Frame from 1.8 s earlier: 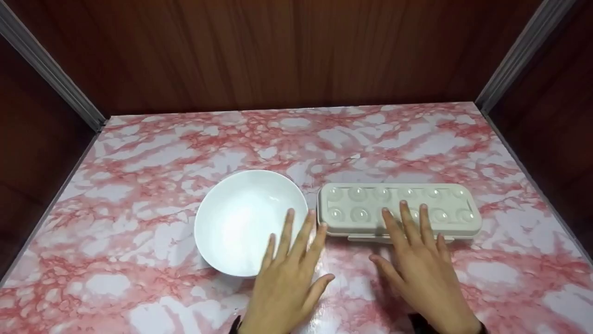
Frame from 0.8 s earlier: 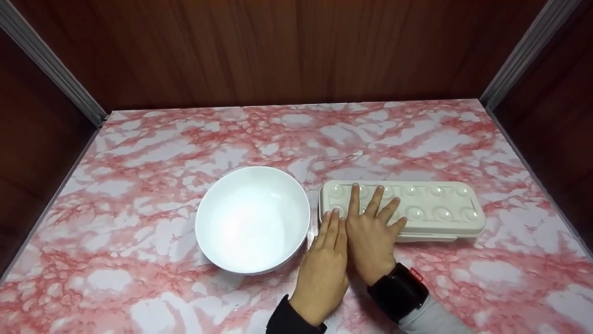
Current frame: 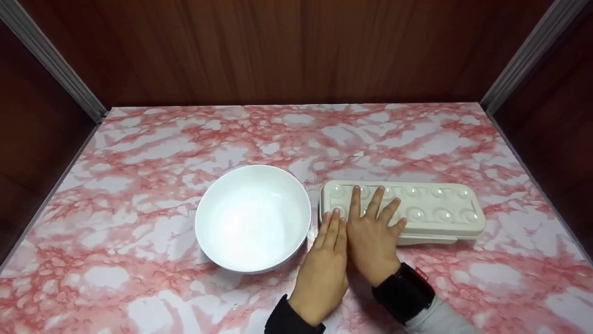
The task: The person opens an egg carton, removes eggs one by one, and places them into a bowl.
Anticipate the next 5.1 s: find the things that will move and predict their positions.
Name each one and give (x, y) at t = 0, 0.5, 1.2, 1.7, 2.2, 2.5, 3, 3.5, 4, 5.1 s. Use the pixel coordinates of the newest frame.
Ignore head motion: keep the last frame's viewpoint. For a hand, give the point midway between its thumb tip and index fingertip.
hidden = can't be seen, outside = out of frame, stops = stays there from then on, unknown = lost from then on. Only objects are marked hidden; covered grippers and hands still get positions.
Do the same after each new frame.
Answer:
cream plastic egg carton: (403, 212) (402, 212) (402, 211) (402, 210) (402, 207) (401, 204) (402, 202) (402, 197) (400, 192) (401, 191)
left hand: (346, 236) (346, 234) (347, 233) (349, 232) (352, 245) (351, 246) stops
right hand: (358, 203) (447, 213) (445, 210) (442, 210) (454, 204) (459, 192) (457, 176) (451, 160) (448, 145) (448, 137)

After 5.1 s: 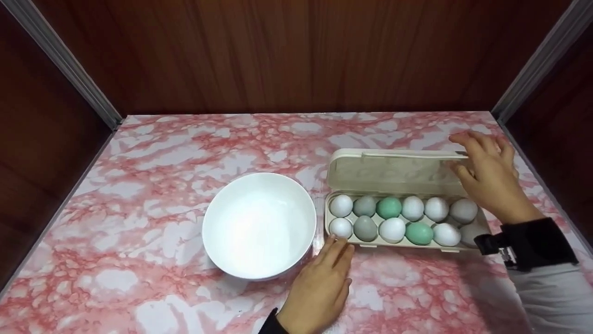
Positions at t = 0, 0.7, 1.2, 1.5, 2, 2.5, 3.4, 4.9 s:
left hand: (355, 259) (359, 260) (358, 260) (345, 261) (296, 258) (251, 269) (241, 273) (242, 273)
right hand: (456, 147) (466, 154) (468, 163) (465, 168) (419, 189) (366, 209) (341, 225) (347, 224)

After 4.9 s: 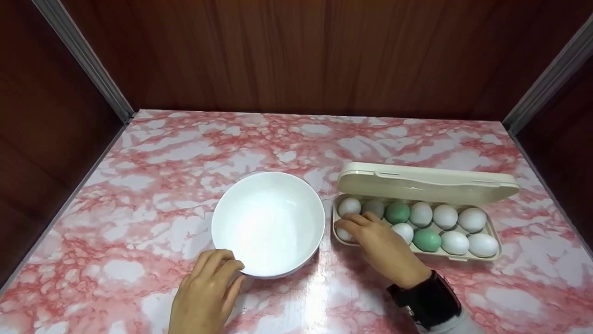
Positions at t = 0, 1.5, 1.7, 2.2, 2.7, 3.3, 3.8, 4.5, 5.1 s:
white egg: (347, 232) (353, 227) (354, 225) (355, 215) (347, 209) (329, 204) (304, 198) (271, 191) (254, 190)
right hand: (354, 227) (357, 221) (359, 218) (361, 211) (356, 203) (335, 195) (309, 189) (277, 183) (259, 183)

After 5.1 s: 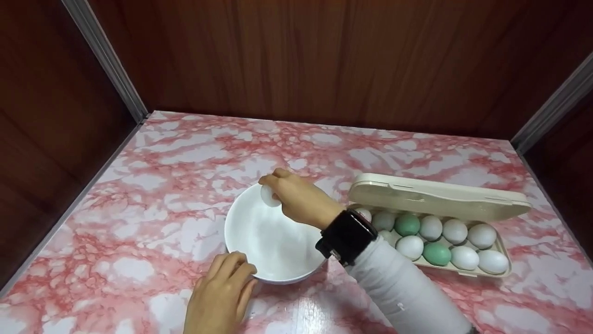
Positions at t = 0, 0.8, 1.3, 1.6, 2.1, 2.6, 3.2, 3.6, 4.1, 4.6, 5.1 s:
white egg: (271, 195) (266, 201) (265, 206) (263, 208) (263, 214) (273, 215) (300, 225) stops
right hand: (274, 188) (271, 199) (271, 204) (269, 206) (263, 209) (266, 213) (270, 196) (291, 182) (332, 182) (350, 197) (357, 204)

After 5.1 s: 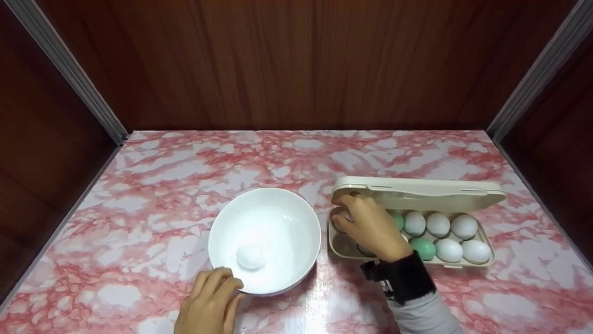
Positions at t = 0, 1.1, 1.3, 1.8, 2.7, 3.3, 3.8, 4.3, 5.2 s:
white egg: (345, 218) (342, 221) (341, 221) (340, 219) (338, 216) (337, 212) (335, 213) (326, 211) (295, 199)
right hand: (340, 208) (347, 217) (346, 218) (347, 221) (345, 216) (343, 208) (340, 210) (333, 207) (301, 196)

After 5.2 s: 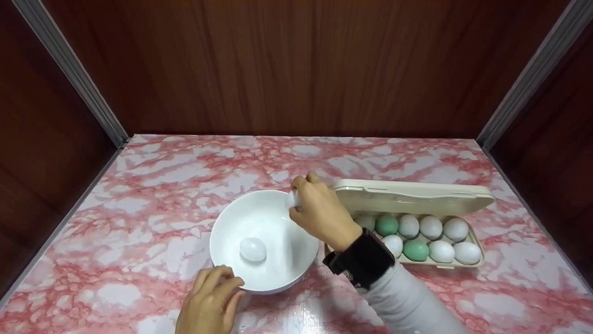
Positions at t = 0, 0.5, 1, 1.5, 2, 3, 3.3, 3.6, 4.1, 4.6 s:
white egg: (295, 199) (275, 195) (267, 199) (263, 211) (265, 217) (265, 227) (268, 229) (273, 236) stops
right hand: (300, 197) (278, 193) (266, 196) (263, 211) (263, 215) (271, 229) (273, 225) (272, 212) (285, 194) (319, 188)

